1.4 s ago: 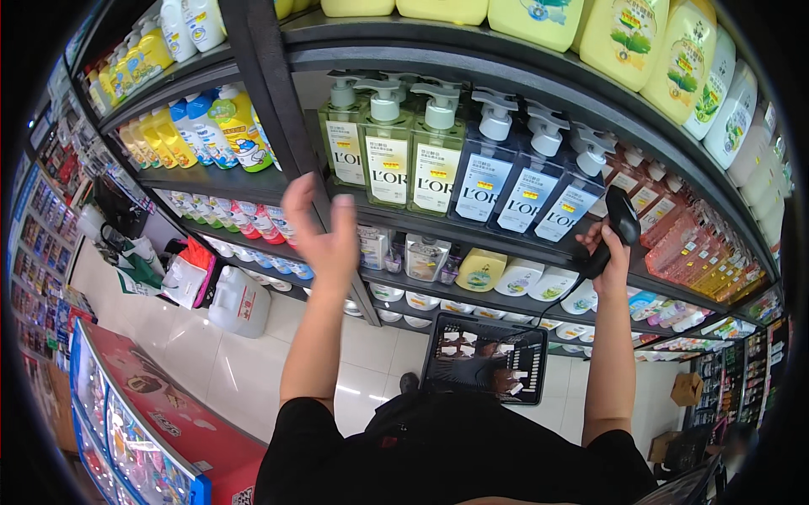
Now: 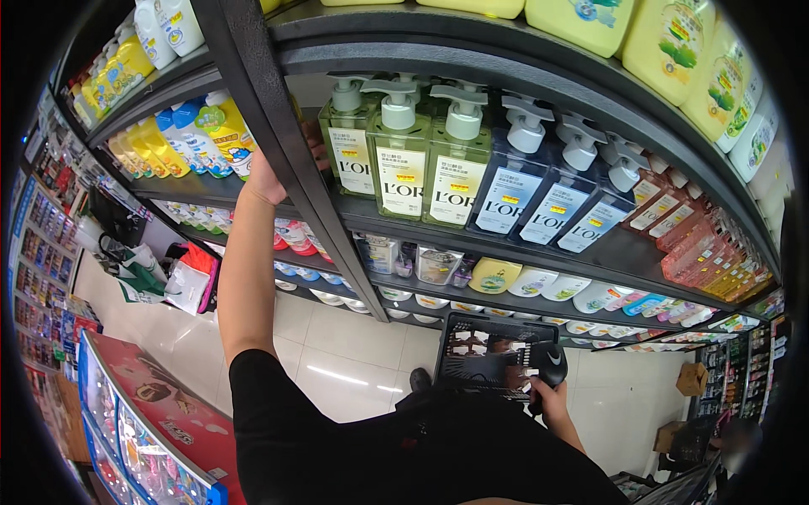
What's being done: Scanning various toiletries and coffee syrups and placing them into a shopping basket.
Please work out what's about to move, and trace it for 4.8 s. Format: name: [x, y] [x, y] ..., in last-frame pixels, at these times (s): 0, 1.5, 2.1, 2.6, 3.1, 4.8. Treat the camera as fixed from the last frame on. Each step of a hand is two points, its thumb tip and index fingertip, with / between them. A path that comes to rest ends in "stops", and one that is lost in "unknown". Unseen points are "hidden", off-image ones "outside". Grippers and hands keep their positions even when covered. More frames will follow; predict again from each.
green L'OR pump bottle: [350, 149] [362, 159] [347, 163] [348, 164] [348, 166] [351, 176]
left hand: [272, 125]/[305, 130] [302, 128]/[329, 133] [274, 137]/[304, 135] [249, 150]/[295, 137] [252, 133]/[294, 122] [351, 90]/[345, 86]

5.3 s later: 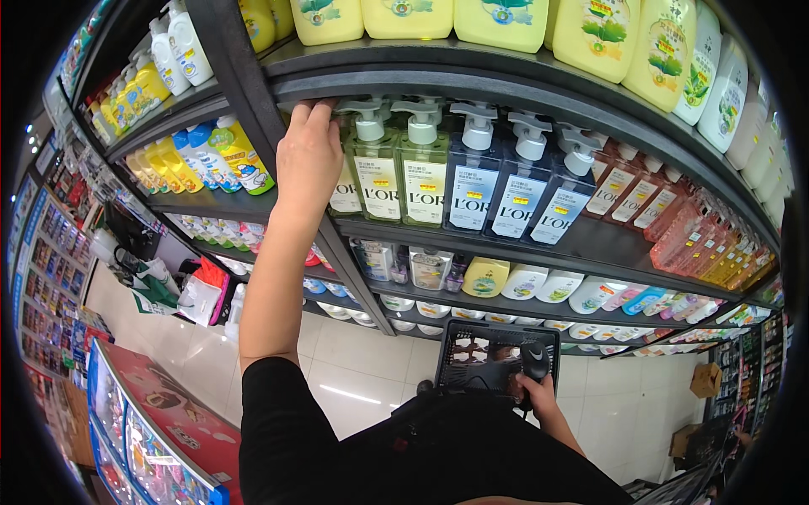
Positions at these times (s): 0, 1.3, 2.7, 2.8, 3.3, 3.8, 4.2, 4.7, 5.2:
green L'OR pump bottle: [343, 181] [339, 179] [346, 197] [346, 196] [343, 194] [351, 191] [349, 195] [325, 167] [325, 167]
left hand: [336, 120]/[334, 106] [326, 125]/[320, 106] [376, 127]/[348, 112] [376, 130]/[347, 114] [378, 130]/[349, 106] [376, 121]/[359, 109] [373, 127]/[355, 102] [281, 181]/[252, 159] [292, 177]/[265, 149]

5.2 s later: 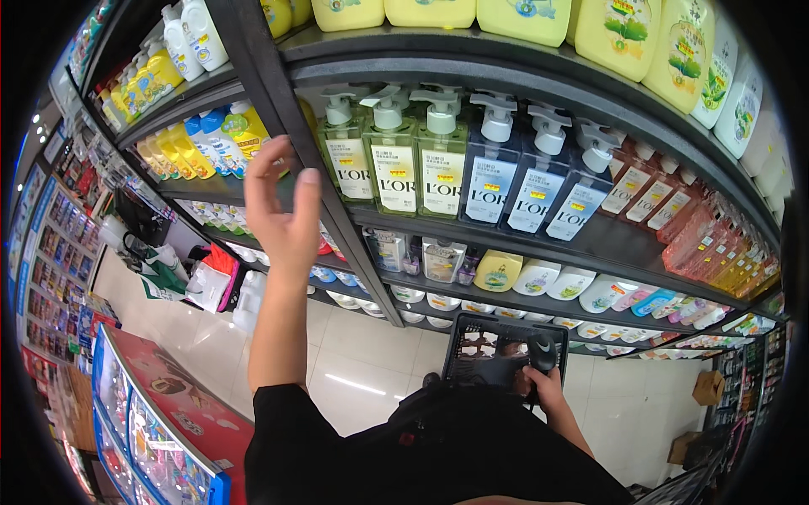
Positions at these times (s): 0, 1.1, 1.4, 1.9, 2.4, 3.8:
left hand: [307, 161]/[280, 132] [380, 115]/[359, 99] [409, 201]/[367, 160] [274, 174]/[259, 150] [260, 134]/[317, 129] [302, 91]/[341, 82]

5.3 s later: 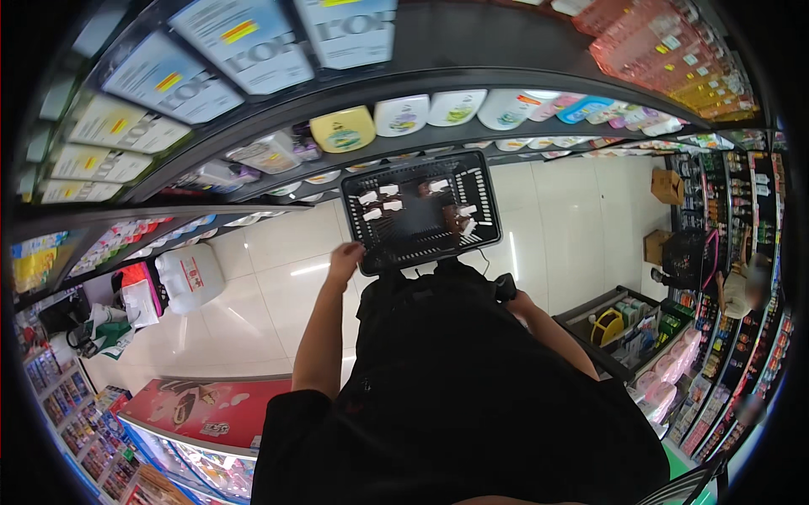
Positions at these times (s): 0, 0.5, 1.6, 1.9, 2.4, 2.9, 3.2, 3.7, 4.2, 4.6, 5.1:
black barcode scanner: [504, 288] [546, 272] [535, 198] [546, 221] [571, 222] [564, 217] [581, 232] [556, 287] [557, 286] [556, 270] [557, 257]
pink L'OR pump bottle: [459, 230] [459, 230] [498, 233] [522, 247] [550, 250] [544, 215] [505, 215] [494, 227] [492, 217] [539, 120] outside
left hand: [359, 247]/[359, 244] [452, 240]/[445, 230] [492, 209]/[484, 208] [505, 192]/[496, 200] [523, 166]/[531, 178] [558, 230]/[504, 183] [494, 225]/[502, 193] [468, 236]/[493, 183] [449, 225]/[491, 180] [563, 157]/[486, 73] [483, 12]/outside
right hand: [498, 304]/[501, 296] [536, 288]/[540, 285] [534, 242]/[519, 204] [548, 270]/[529, 226] [566, 273]/[546, 219] [553, 255]/[548, 219] [575, 281]/[560, 239] [568, 303]/[558, 273] [568, 300]/[560, 274] [563, 291]/[554, 256] [557, 282]/[552, 252]

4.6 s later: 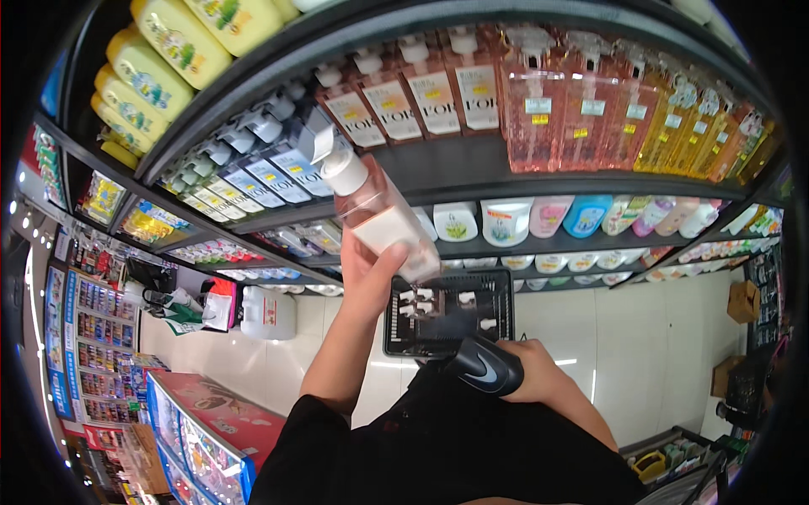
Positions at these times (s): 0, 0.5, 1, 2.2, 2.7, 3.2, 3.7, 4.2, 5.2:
black barcode scanner: [488, 366] [493, 354] [489, 353] [518, 358] [532, 358] [533, 367] [508, 312] [532, 268] [501, 371]
pink L'OR pump bottle: [383, 221] [367, 132] [348, 127] hidden hidden hidden [350, 135] stops
pink L'OR pump bottle: hidden hidden hidden [486, 326] [493, 329] [484, 332] [465, 317] [469, 292] [421, 230]
left hand: [403, 244]/[379, 196] [400, 152]/[352, 137] [390, 154]/[373, 128] [484, 337]/[478, 321] [500, 332]/[495, 320] [494, 332]/[489, 328] [451, 322]/[461, 314] [466, 318]/[434, 250] [435, 254]/[390, 184]
right hand: [492, 388]/[489, 353] [490, 379]/[488, 350] [488, 378]/[483, 342] [510, 379]/[511, 352] [521, 381]/[525, 356] [523, 386]/[527, 365] [474, 344]/[485, 306] [489, 295]/[499, 272] [505, 401]/[490, 362]

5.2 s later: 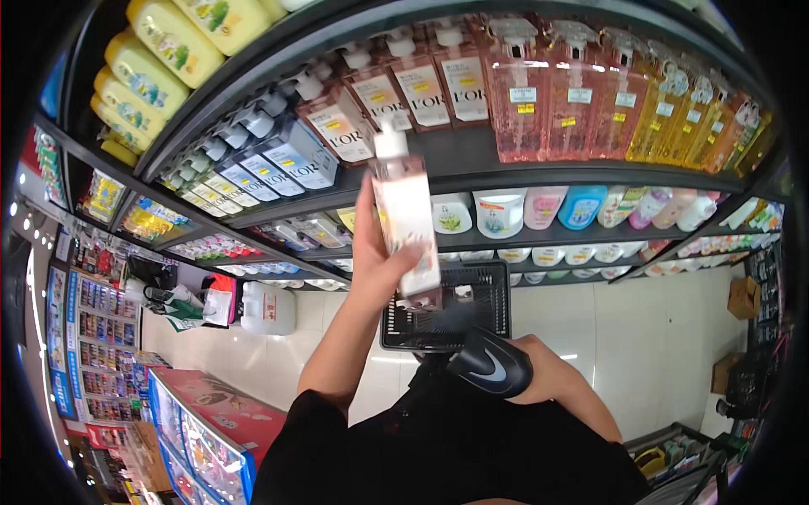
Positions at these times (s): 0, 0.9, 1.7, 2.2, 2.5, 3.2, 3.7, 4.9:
black barcode scanner: [492, 364] [496, 351] [492, 356] [491, 350] [488, 358] [501, 317] [465, 291] [470, 364]
pink L'OR pump bottle: [407, 221] [376, 110] [378, 131] stops
pink L'OR pump bottle: [463, 294] [463, 294] [463, 294] [463, 294] [463, 291] [406, 296] [396, 296] [398, 258]
left hand: [421, 244]/[378, 176] [420, 140]/[411, 121] [396, 183]/[389, 177] [442, 330]/[440, 326] [475, 302]/[469, 294] [431, 298]/[418, 299] [380, 191]/[389, 223] [383, 274]/[404, 252]
right hand: [496, 395]/[480, 354] [495, 381]/[488, 351] [491, 386]/[483, 358] [477, 376]/[482, 356] [470, 380]/[477, 363] [478, 347]/[490, 323] [439, 339]/[436, 288] [484, 390]/[479, 364]

